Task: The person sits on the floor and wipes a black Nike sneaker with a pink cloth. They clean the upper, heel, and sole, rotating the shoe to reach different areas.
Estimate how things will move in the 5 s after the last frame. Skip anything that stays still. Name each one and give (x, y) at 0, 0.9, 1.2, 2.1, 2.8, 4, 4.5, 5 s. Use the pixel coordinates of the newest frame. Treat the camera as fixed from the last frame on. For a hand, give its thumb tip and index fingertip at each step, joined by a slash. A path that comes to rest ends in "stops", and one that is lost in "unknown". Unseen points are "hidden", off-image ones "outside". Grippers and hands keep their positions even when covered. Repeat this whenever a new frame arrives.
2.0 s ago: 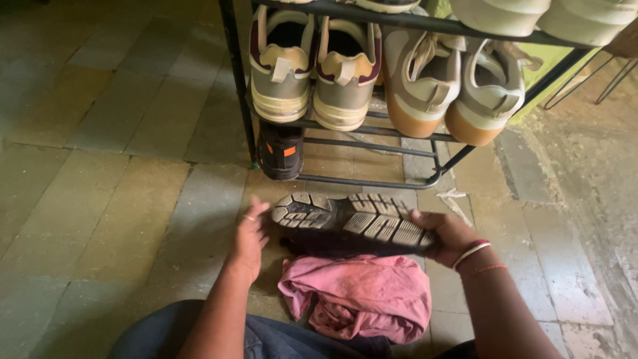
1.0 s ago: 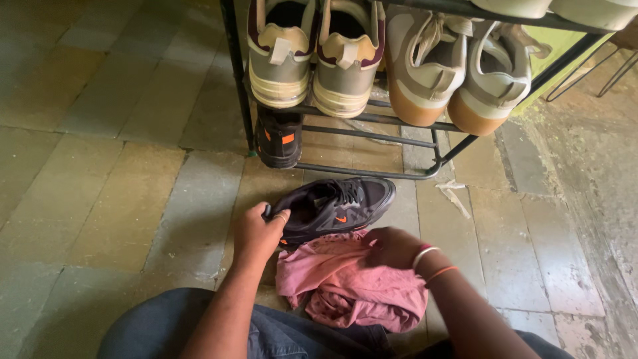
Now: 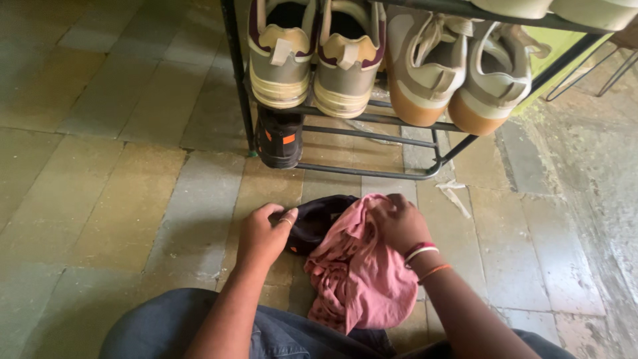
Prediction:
black Nike sneaker: (329, 216) (362, 220) (355, 215) (352, 224) (351, 223) (333, 219) stops
pink cloth: (362, 269) (350, 289) (348, 275) (368, 281) (351, 292) (372, 286) (375, 288) (360, 292)
left hand: (295, 209)/(282, 207) (291, 231)/(297, 219) (281, 227)/(285, 218) (277, 221)/(266, 221) (297, 214)/(285, 213) (298, 231)/(295, 227) (288, 223)/(290, 230) (302, 227)/(313, 227)
right hand: (374, 212)/(385, 202) (307, 230)/(314, 216) (335, 228)/(319, 211) (288, 271)/(294, 268) (313, 273)/(305, 252) (416, 248)/(401, 224) (374, 230)/(380, 226) (366, 238)/(360, 215)

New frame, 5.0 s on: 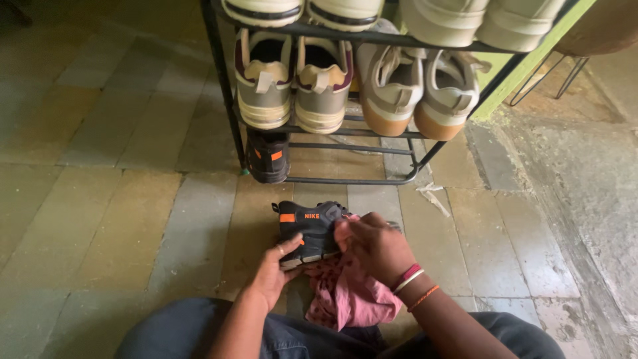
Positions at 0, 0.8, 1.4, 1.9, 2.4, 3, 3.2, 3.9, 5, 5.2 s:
black Nike sneaker: (325, 231) (344, 225) (341, 225) (341, 226) (338, 228) (340, 227) (339, 231) (329, 230) stops
pink cloth: (349, 289) (330, 300) (326, 303) (328, 302) (333, 300) (330, 303) (337, 300) (330, 301) (336, 296) (351, 293)
left hand: (296, 237)/(306, 238) (309, 237)/(320, 239) (304, 233)/(316, 232) (300, 229)/(310, 231) (300, 230)/(309, 229) (301, 230)/(310, 235) (327, 256)/(315, 243) (318, 251)/(313, 242) (310, 248)/(298, 238) (301, 248)/(290, 236)
right hand: (354, 243)/(347, 222) (332, 245)/(323, 232) (324, 251)/(316, 241) (324, 253)/(315, 250) (335, 248)/(325, 231) (333, 258)/(316, 244) (350, 265)/(341, 241) (331, 252)/(327, 241) (336, 248)/(332, 245) (369, 239)/(369, 239)

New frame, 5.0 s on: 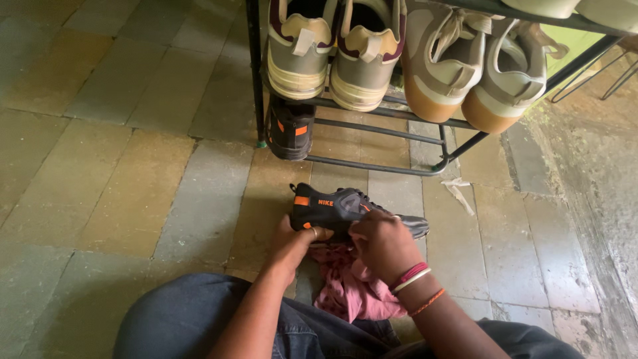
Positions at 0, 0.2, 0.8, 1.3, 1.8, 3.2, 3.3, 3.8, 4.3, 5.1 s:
pink cloth: (351, 285) (364, 283) (362, 287) (366, 279) (354, 281) (368, 277) (368, 280) (368, 278) (371, 277) (368, 272)
left hand: (328, 232)/(315, 219) (318, 231)/(306, 217) (319, 232)/(310, 215) (322, 232)/(312, 215) (324, 230)/(315, 218) (320, 233)/(310, 216) (320, 234)/(311, 217) (322, 233)/(312, 217) (321, 234)/(311, 219) (314, 226)/(299, 215)
right hand: (356, 235)/(351, 231) (389, 229)/(389, 228) (372, 232)/(372, 226) (397, 213)/(401, 216) (355, 223)/(352, 218) (405, 214)/(401, 214) (395, 216)/(391, 218) (397, 214)/(396, 213) (409, 214)/(407, 211) (409, 237)/(410, 243)

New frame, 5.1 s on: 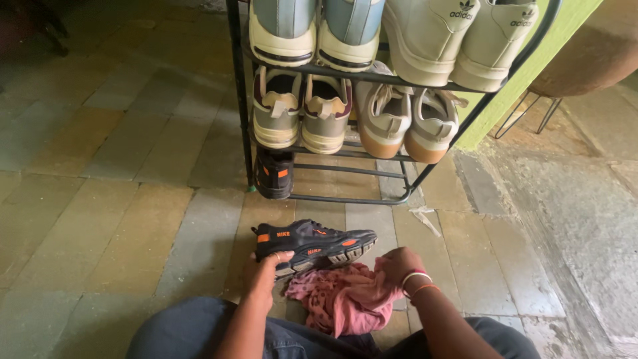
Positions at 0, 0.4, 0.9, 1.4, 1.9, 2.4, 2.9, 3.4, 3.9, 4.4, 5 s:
black Nike sneaker: (315, 246) (321, 247) (322, 246) (323, 248) (325, 248) (324, 248) (323, 247) (318, 243) (299, 247) (297, 249) (304, 242)
pink cloth: (346, 297) (345, 298) (346, 298) (342, 302) (348, 298) (342, 302) (342, 302) (337, 301) (317, 301) (312, 302) (326, 295)
left hand: (290, 255)/(278, 248) (299, 259)/(286, 245) (305, 262)/(289, 248) (304, 262)/(290, 248) (305, 264)/(291, 248) (305, 262)/(292, 247) (307, 263)/(294, 247) (305, 255)/(291, 242) (282, 256)/(272, 247) (275, 259)/(270, 251) (288, 258)/(277, 249)
right hand: (378, 260)/(380, 267) (368, 247)/(372, 249) (361, 244)/(359, 239) (355, 258)/(350, 247) (376, 244)/(377, 241) (356, 258)/(353, 251) (355, 249)/(354, 242) (350, 244)/(352, 240) (328, 235)/(331, 239) (322, 235)/(326, 238) (340, 242)/(339, 237)

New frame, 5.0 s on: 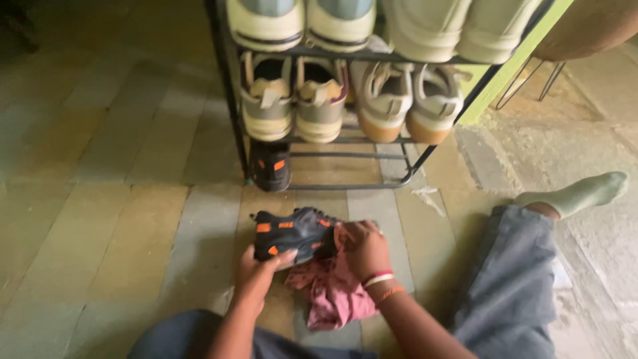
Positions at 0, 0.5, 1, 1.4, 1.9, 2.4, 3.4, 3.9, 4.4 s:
black Nike sneaker: (307, 236) (302, 247) (299, 247) (299, 242) (292, 241) (290, 238) (307, 220) stops
pink cloth: (334, 289) (337, 295) (345, 294) (339, 293) (322, 293) (330, 289) (311, 273) (302, 279) (317, 283)
left hand: (292, 255)/(279, 245) (284, 262)/(270, 251) (280, 261)/(268, 256) (280, 256)/(267, 252) (274, 249)/(262, 248) (267, 246)/(269, 247) (286, 234)/(286, 230) (289, 242)/(283, 232) (285, 234)/(283, 228)
right hand: (345, 233)/(343, 228) (350, 237)/(351, 236) (349, 234)/(350, 233) (346, 232)/(346, 229) (332, 224)/(336, 226) (334, 222)/(333, 219) (314, 229)/(307, 216) (308, 230)/(298, 219) (324, 224)/(317, 214)

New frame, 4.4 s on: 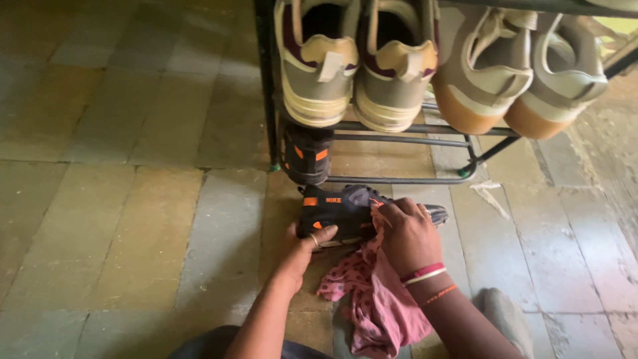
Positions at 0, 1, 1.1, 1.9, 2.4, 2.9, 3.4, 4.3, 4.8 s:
pink cloth: (377, 297) (391, 289) (391, 287) (389, 289) (385, 291) (376, 299) (373, 302) (370, 297) (386, 287)
right hand: (385, 221)/(377, 208) (417, 208)/(415, 204) (420, 212)/(413, 203) (410, 214)/(403, 207) (408, 218)/(401, 209) (388, 224)/(381, 216) (385, 222)/(381, 214) (377, 220)/(369, 210) (417, 203)/(420, 203)

